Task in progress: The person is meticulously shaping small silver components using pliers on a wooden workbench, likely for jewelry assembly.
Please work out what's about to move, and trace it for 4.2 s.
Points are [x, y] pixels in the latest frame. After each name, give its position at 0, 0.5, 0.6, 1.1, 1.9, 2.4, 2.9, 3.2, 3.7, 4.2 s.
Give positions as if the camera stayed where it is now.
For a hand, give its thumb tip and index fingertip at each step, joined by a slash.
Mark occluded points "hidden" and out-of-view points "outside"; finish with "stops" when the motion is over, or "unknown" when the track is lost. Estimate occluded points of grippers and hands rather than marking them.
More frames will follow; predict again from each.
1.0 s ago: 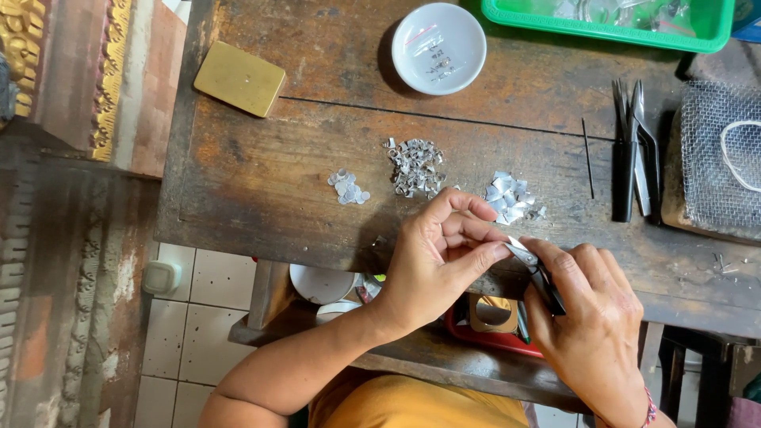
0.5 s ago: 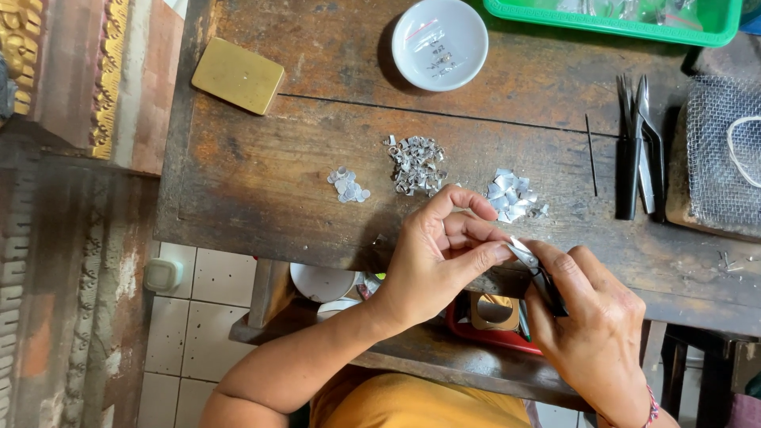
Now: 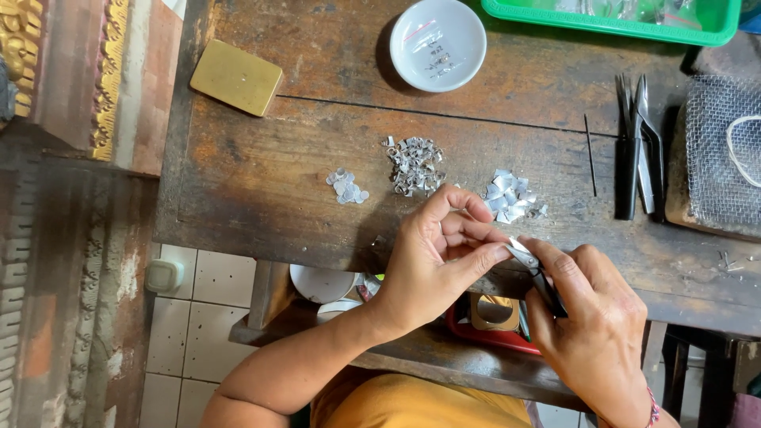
black-handled metal snips: [539, 273] [538, 276] [538, 276] [537, 270] [537, 277] [539, 278] [560, 268] [540, 271] [540, 274] [539, 277]
left hand: [509, 254]/[486, 226] [509, 254]/[484, 225] [508, 254]/[484, 225] [510, 247]/[489, 216] [509, 251]/[487, 219] [510, 252]/[489, 220] [503, 241]/[489, 216] [502, 241]/[504, 237] [505, 248]/[492, 234] [506, 249]/[488, 236]
right hand: [545, 282]/[528, 240] [545, 284]/[527, 246] [546, 285]/[527, 246] [541, 282]/[528, 241] [541, 280]/[524, 250] [540, 292]/[528, 256] [563, 279]/[552, 239] [546, 280]/[528, 242] stops

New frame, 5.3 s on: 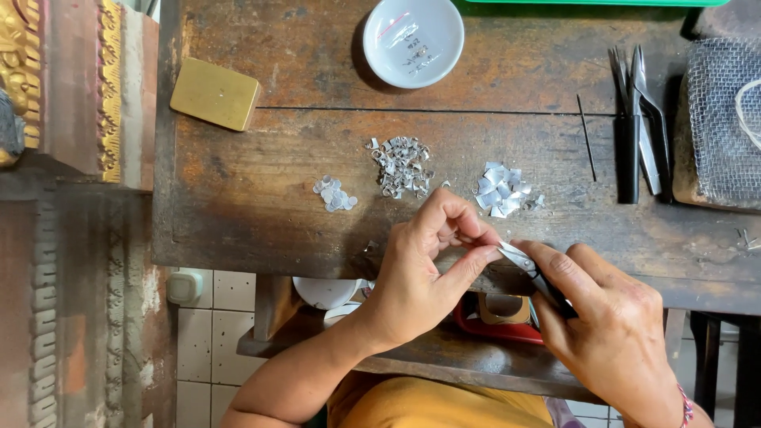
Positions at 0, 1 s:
right hand: [538, 280]/[520, 246] [539, 296]/[522, 254]

